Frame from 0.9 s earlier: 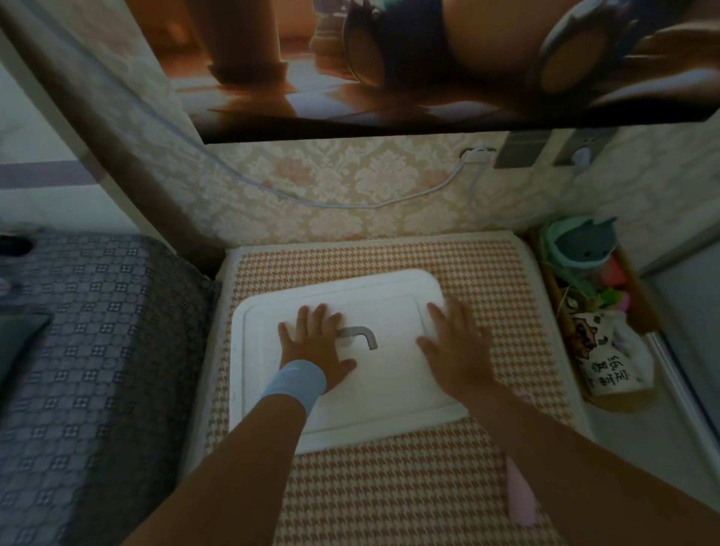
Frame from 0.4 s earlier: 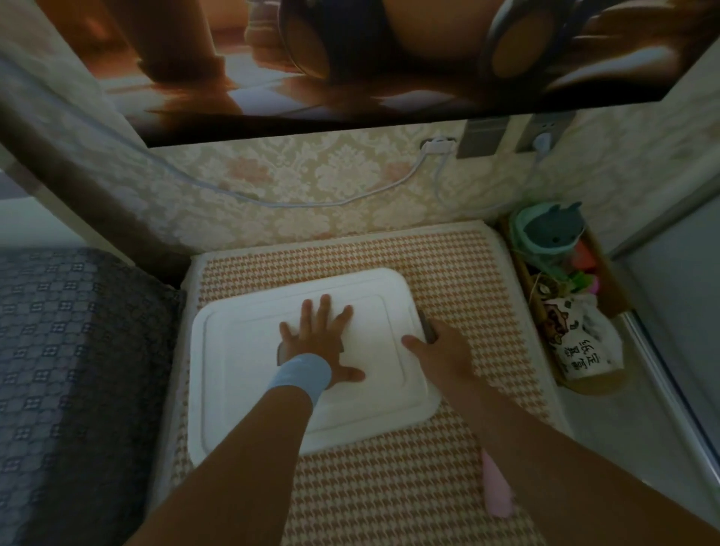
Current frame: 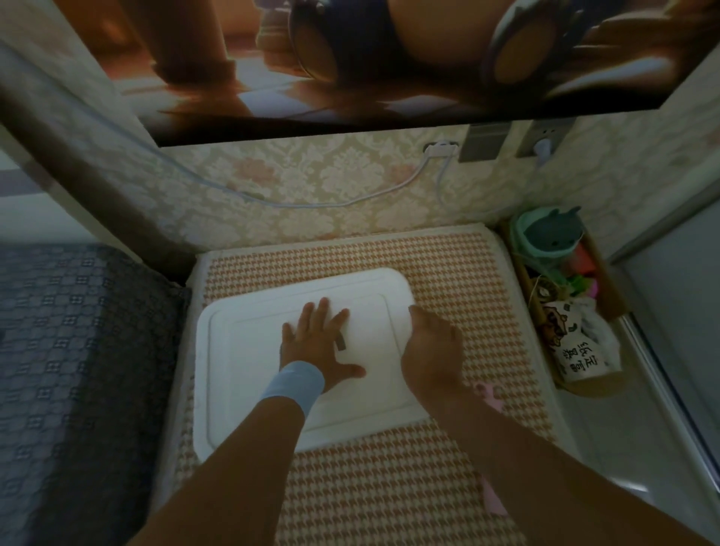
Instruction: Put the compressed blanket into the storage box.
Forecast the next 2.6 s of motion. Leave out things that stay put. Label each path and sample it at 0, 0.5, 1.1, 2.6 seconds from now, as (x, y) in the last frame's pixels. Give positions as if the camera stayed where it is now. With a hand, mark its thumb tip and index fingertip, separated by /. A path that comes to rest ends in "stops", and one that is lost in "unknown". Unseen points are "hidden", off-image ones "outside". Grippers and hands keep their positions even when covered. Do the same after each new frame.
white lidded storage box with gray handle: (313, 356) (313, 356) (315, 349) (216, 248)
left hand: (360, 364)/(344, 307) (239, 365)/(189, 352) (213, 363)/(206, 319) (203, 313)/(212, 254)
right hand: (413, 342)/(412, 312) (287, 419)/(297, 340) (300, 382)/(310, 327) (257, 303)/(270, 247)

